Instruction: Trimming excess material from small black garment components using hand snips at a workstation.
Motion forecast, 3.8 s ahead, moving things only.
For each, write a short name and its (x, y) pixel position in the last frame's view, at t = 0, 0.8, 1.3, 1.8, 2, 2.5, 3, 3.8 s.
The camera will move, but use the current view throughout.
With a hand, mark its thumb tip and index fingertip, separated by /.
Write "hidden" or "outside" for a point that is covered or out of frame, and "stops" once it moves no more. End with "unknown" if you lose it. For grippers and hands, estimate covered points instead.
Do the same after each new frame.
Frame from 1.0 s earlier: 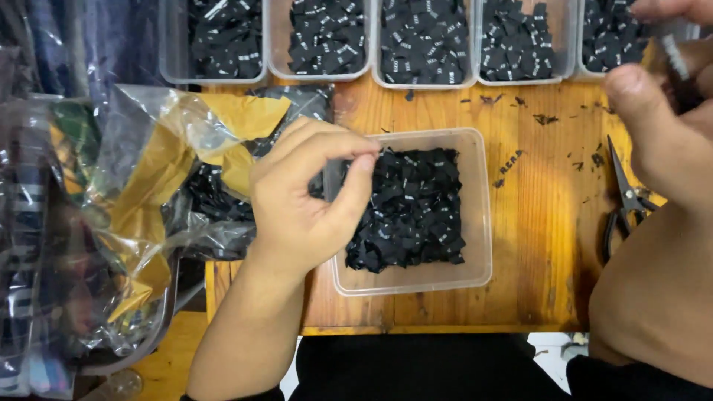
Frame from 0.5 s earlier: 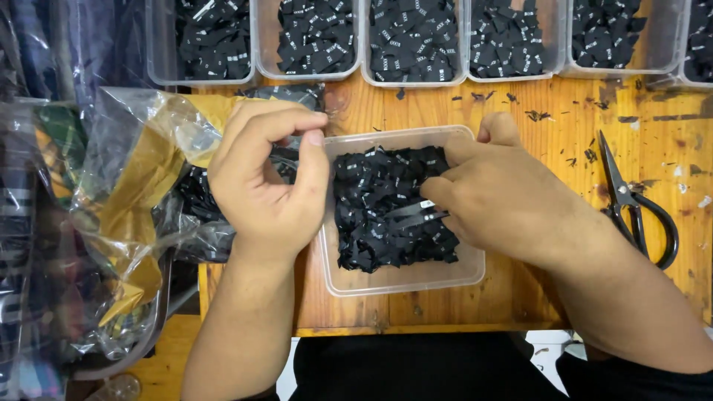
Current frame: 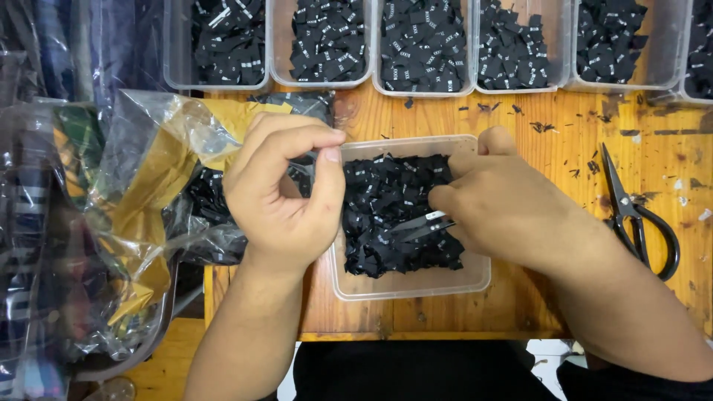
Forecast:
small metal thread snips: (428, 223) (474, 206) (482, 190) (486, 165) (491, 162) (529, 137) (475, 169) (484, 169)
small black fabric label: hidden (419, 198) (420, 187) (425, 185) (428, 183) (443, 166) (408, 185) (425, 206)
left hand: (329, 137)/(341, 142) (412, 206)/(418, 181) (417, 207)/(411, 176) (424, 214)/(421, 175) (424, 213)/(420, 174) (407, 211)/(419, 177) (401, 196)/(394, 189) (420, 220)/(420, 225)
right hand: (467, 205)/(476, 226) (433, 201)/(425, 197) (442, 204)/(438, 188) (451, 178)/(447, 183) (455, 176)/(450, 181) (478, 159)/(467, 173) (431, 187)/(420, 178) (435, 201)/(434, 198)

